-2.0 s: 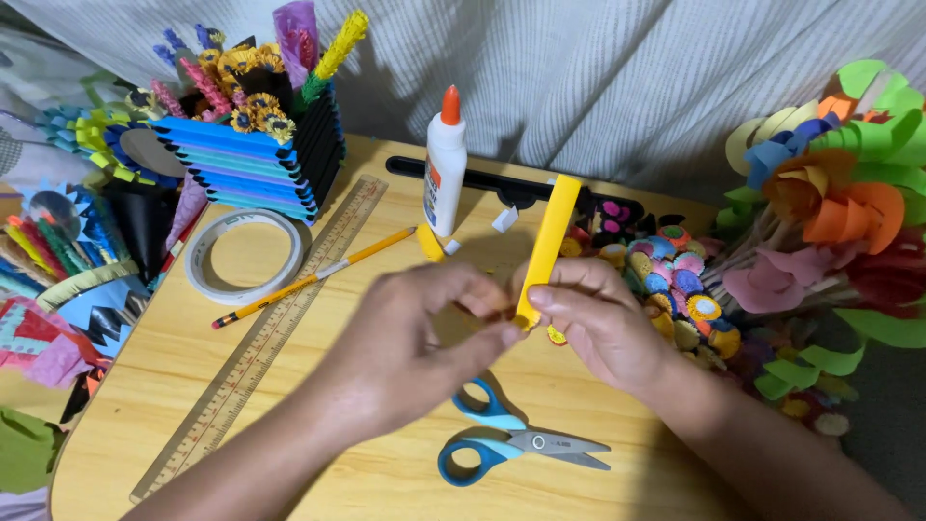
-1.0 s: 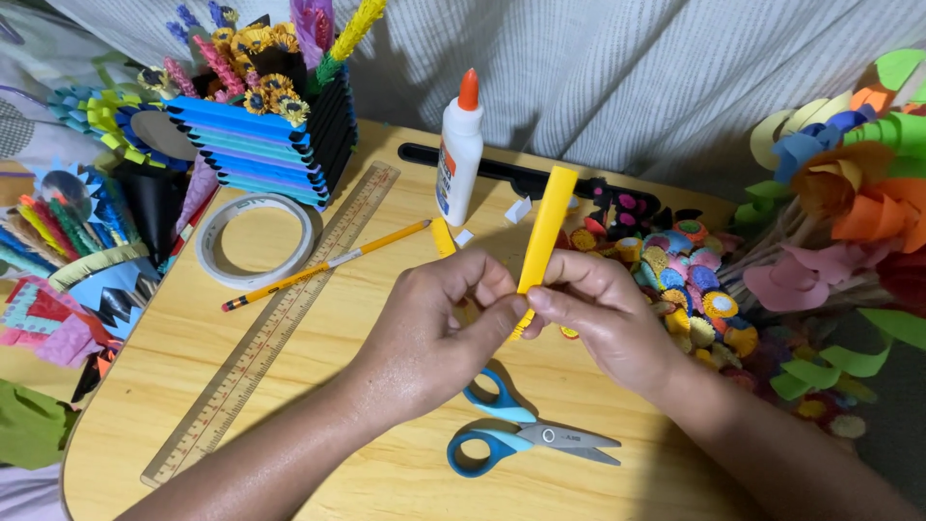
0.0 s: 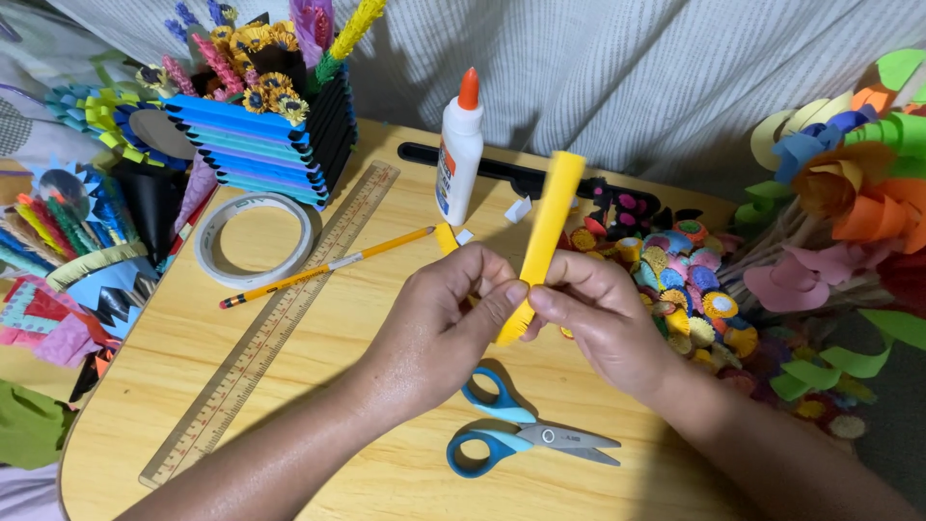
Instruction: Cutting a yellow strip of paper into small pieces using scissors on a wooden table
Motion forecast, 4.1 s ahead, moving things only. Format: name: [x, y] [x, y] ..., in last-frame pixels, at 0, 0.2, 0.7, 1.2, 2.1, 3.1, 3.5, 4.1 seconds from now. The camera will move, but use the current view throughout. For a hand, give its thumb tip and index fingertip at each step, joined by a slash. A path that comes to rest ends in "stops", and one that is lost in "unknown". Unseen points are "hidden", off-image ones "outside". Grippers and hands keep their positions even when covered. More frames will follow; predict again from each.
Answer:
yellow paper strip: [535, 266] [539, 266] [529, 267] [528, 268] [536, 269] [497, 246] [470, 224] [467, 232]
left hand: [522, 288]/[506, 308] [525, 293]/[503, 316] [518, 288]/[502, 310] [510, 289]/[498, 309] [521, 294]/[510, 318] [447, 219]/[429, 205] [520, 493]/[525, 448] [518, 390]/[526, 372]
right hand: [533, 298]/[520, 297] [543, 283]/[526, 289] [539, 295]/[519, 294] [539, 297]/[532, 300] [548, 272]/[536, 283] [582, 241]/[575, 230] [566, 249]/[567, 231] [562, 248]/[562, 235]

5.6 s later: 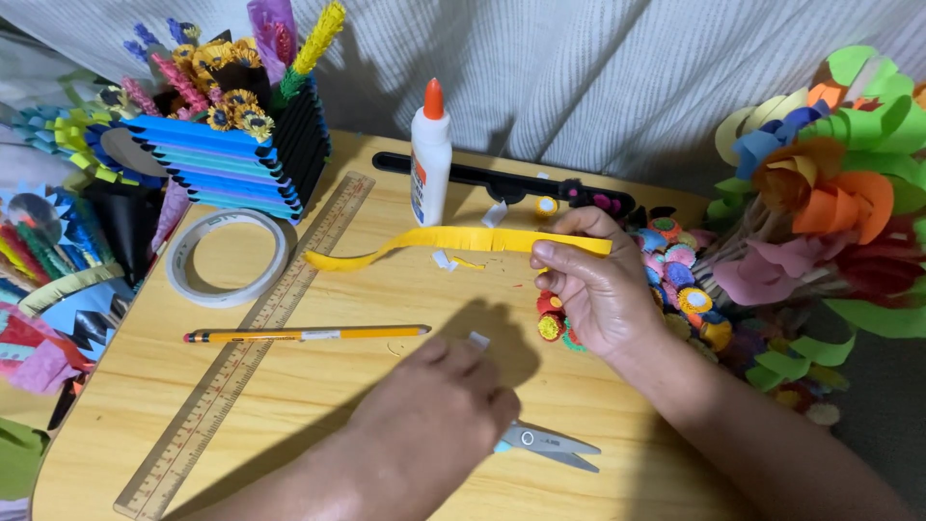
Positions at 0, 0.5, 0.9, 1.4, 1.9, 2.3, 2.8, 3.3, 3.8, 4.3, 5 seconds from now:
yellow paper strip: [460, 237] [479, 213] [508, 201] [542, 199] [523, 232] [509, 221] [520, 250] stops
blue-handled scissors: [518, 436] [512, 394] [523, 309] [529, 293] [510, 276] [499, 271] [509, 287] [511, 295] [513, 296] stops
left hand: [476, 431]/[488, 411] [460, 420]/[472, 398] [537, 382]/[511, 325] [518, 369]/[519, 320] [532, 353]/[507, 311] [540, 360]/[517, 284] [512, 360]/[512, 301] [523, 375]/[520, 309] [531, 377]/[518, 329] [526, 378]/[518, 333] [507, 381]/[502, 353]
right hand: [539, 250]/[560, 235] [555, 233]/[550, 218] [574, 220]/[566, 201] [601, 213]/[600, 196] [565, 274]/[555, 227] [539, 317]/[545, 222] [565, 258]/[564, 243] [557, 267]/[570, 254] stops

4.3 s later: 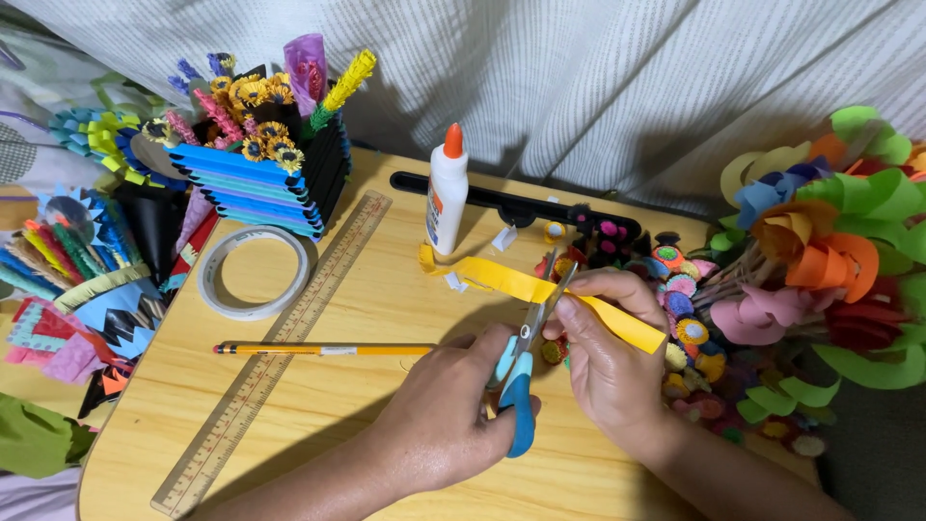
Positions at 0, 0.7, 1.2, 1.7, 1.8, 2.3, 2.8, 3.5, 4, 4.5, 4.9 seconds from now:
left hand: [529, 407]/[524, 363] [512, 408]/[508, 381] [508, 404]/[502, 383] [510, 409]/[505, 384] [503, 410]/[501, 385] [503, 413]/[500, 386] [505, 417]/[509, 379] [498, 416]/[505, 392] [496, 412]/[504, 385] [496, 412]/[504, 385] [497, 413]/[510, 380]

